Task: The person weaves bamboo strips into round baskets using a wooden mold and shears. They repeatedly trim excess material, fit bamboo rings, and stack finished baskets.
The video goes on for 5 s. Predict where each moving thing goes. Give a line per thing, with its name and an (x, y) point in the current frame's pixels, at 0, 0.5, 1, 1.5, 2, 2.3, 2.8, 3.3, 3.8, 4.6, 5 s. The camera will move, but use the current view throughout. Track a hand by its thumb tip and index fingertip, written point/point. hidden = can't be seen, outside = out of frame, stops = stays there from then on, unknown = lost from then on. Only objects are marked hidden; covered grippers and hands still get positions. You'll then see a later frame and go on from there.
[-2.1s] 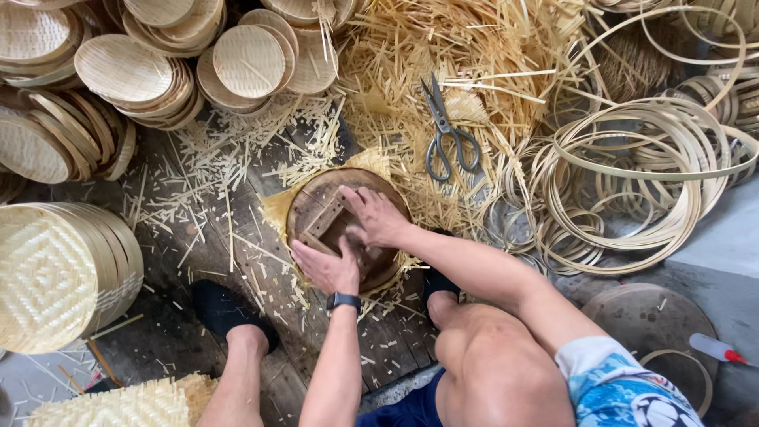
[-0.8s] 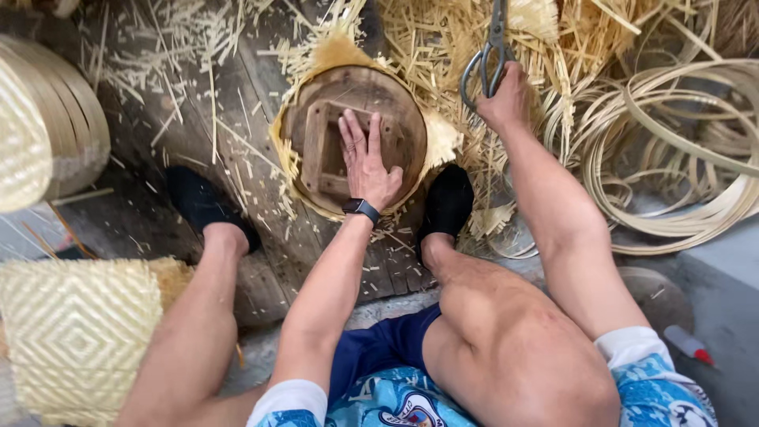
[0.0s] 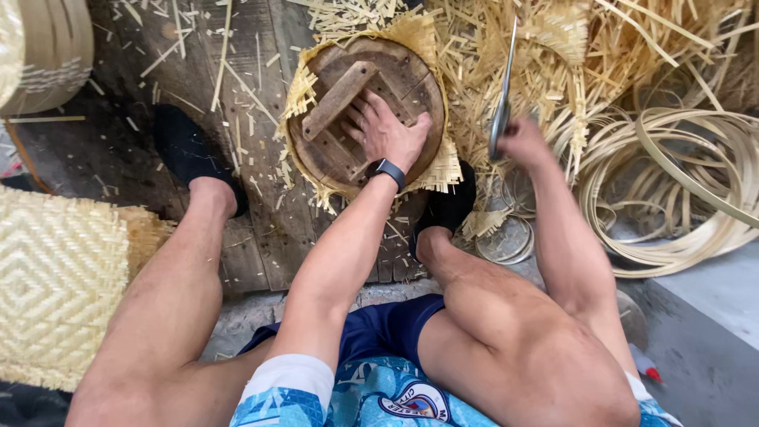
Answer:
metal shears: (503, 104) (464, 111) (475, 97) (478, 89) (473, 77) (476, 86) (467, 89) (471, 88) (454, 72) (463, 83) (467, 80)
left hand: (426, 116)/(363, 90) (429, 115)/(366, 86) (425, 139)/(377, 87) (413, 161)/(386, 95) (399, 172)/(393, 104) (400, 173)/(394, 106) (421, 125)/(353, 88) (426, 142)/(385, 79) (416, 162)/(404, 89) (398, 177)/(416, 109) (435, 135)/(376, 107)
right hand: (488, 146)/(495, 134) (467, 131)/(486, 129) (481, 105)/(496, 101) (482, 101)/(499, 93) (477, 98)/(501, 81) (480, 109)/(502, 85) (483, 105)/(500, 97) (469, 98)/(501, 81) (471, 91)/(486, 79) (467, 104)/(494, 82) (477, 98)/(489, 85)

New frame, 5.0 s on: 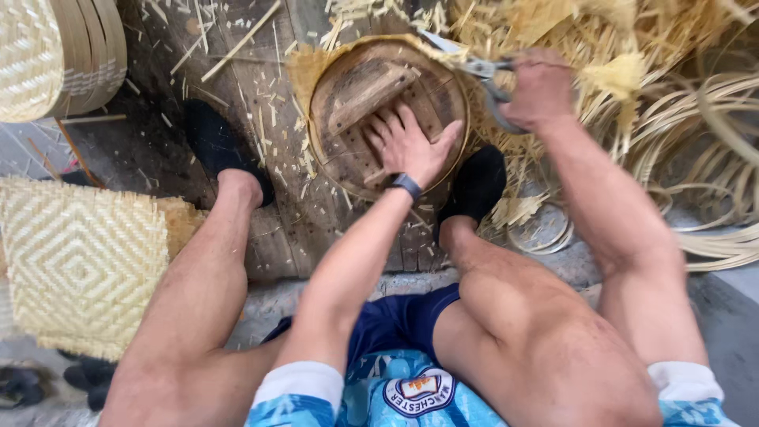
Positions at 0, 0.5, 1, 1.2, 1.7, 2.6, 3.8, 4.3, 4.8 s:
metal shears: (484, 69) (494, 80) (485, 77) (468, 76) (482, 67) (451, 62) (530, 146) (562, 58) (571, 60)
round woven bamboo tray: (385, 116) (388, 126) (383, 125) (379, 127) (384, 119) (388, 128) (386, 130) (388, 133) (397, 131)
left hand: (453, 129)/(392, 105) (443, 157)/(409, 110) (425, 178)/(410, 117) (417, 182)/(409, 119) (387, 191)/(410, 133) (364, 193)/(400, 161) (403, 183)/(389, 174) (461, 95)/(470, 103) (438, 57)/(427, 46)
right hand: (497, 86)/(511, 72) (496, 108)/(510, 66) (494, 86)/(500, 67) (493, 85)/(488, 68) (485, 85)/(504, 74) (484, 83)/(498, 72) (529, 156)/(534, 149) (528, 105)/(559, 85) (458, 117)/(463, 115)

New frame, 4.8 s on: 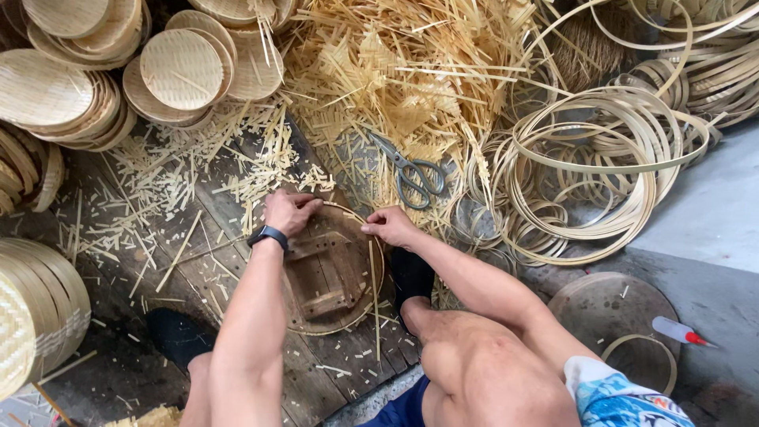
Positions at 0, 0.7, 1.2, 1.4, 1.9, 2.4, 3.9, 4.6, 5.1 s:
round wooden mold: (318, 268) (311, 267) (311, 254) (308, 248) (309, 249) (301, 239) (293, 293) stops
round woven bamboo tray: (318, 268) (311, 267) (311, 253) (308, 247) (309, 248) (301, 238) (235, 252) (286, 248) (272, 239)
left hand: (318, 202)/(309, 198) (256, 237)/(249, 241) (245, 263)/(240, 265) (254, 283)/(254, 283) (308, 310)/(304, 309) (310, 302)/(305, 300) (134, 294)/(156, 279) (379, 232)/(340, 211) (353, 256)/(346, 240)
right hand: (361, 231)/(366, 226) (365, 241)/(368, 235) (359, 212)/(361, 204) (360, 215)/(363, 210) (370, 234)/(376, 230) (363, 222)/(368, 215) (367, 222)/(343, 239) (377, 256)/(378, 250) (375, 250)/(380, 248)

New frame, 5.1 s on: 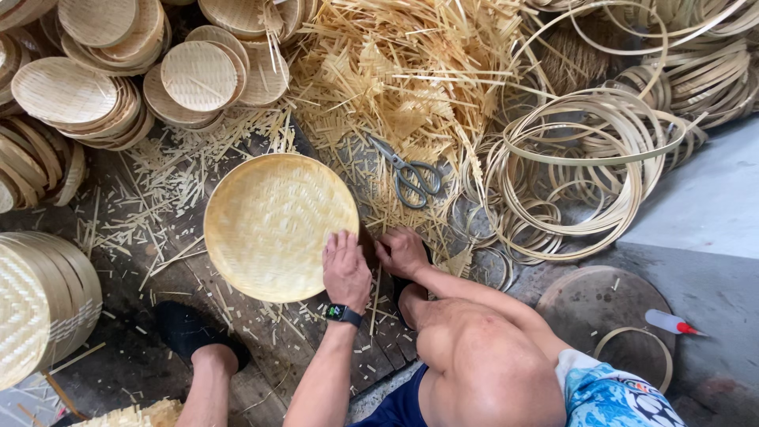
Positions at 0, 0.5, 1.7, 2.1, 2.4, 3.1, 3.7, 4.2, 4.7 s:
round woven bamboo tray: (281, 228) (285, 218) (309, 178) (295, 168) (279, 161) (228, 137) (203, 138) (30, 169) outside
left hand: (357, 247)/(351, 233) (331, 287)/(337, 257) (287, 275)/(303, 249) (276, 271)/(295, 246) (274, 267)/(288, 241) (256, 257)/(261, 230) (233, 265)/(246, 231) (109, 231)/(120, 206) outside

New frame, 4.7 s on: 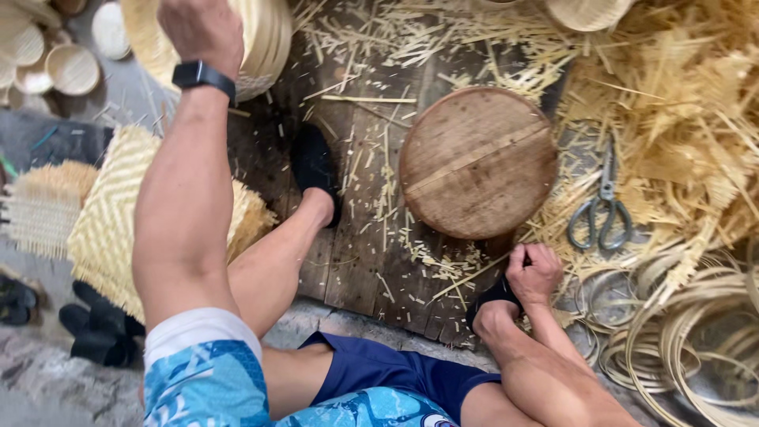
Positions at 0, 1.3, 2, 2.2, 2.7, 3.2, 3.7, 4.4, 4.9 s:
round woven bamboo tray: (178, 30) (225, 40) stops
square woven bamboo mat: (130, 225) (130, 225) (214, 195) (223, 195) (247, 197) (546, 194) (499, 185) (492, 183) (473, 162)
left hand: outside (326, 200)/(331, 180) (330, 198)/(337, 177) (328, 197)/(337, 176) (314, 202)/(332, 180) (448, 255)/(461, 227) (403, 163)/(394, 157) (412, 163)/(398, 159) (409, 163)/(392, 153)
right hand: (519, 244)/(521, 250) (516, 248)/(519, 255) (514, 241)/(517, 249) (513, 240)/(516, 247) (521, 238)/(519, 243) (543, 210)/(550, 206) (542, 199)/(554, 197) (473, 216)/(494, 174) (455, 206)/(488, 160)

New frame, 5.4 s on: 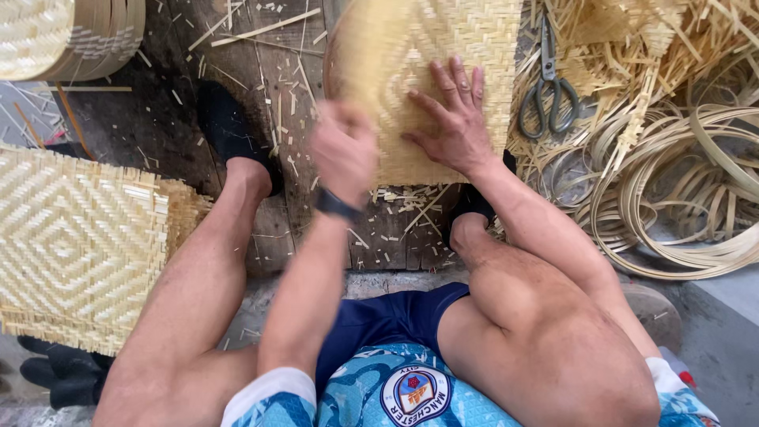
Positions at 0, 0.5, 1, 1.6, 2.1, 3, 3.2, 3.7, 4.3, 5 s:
square woven bamboo mat: (427, 77) (416, 83) (467, 87) (413, 77) (400, 71) (401, 67) (396, 71) stops
large bamboo ring: outside outside outside outside outside outside outside (465, 71) (439, 78) (395, 73)
left hand: (368, 115)/(357, 113) (341, 93)/(323, 97) (424, 157)/(426, 151) (334, 86)/(318, 81) (396, 137)/(391, 82) (417, 158)/(401, 83) (434, 139)/(402, 73) (289, 38)/(317, 81) (268, 40)/(301, 70) (243, 66)/(270, 78)
right hand: (404, 133)/(413, 94) (410, 132)/(417, 91) (414, 130)/(420, 94) (412, 128)/(417, 83) (418, 123)/(422, 84) outside outside (717, 1)/(644, 45) (617, 42)/(576, 68) (530, 49)/(526, 73)

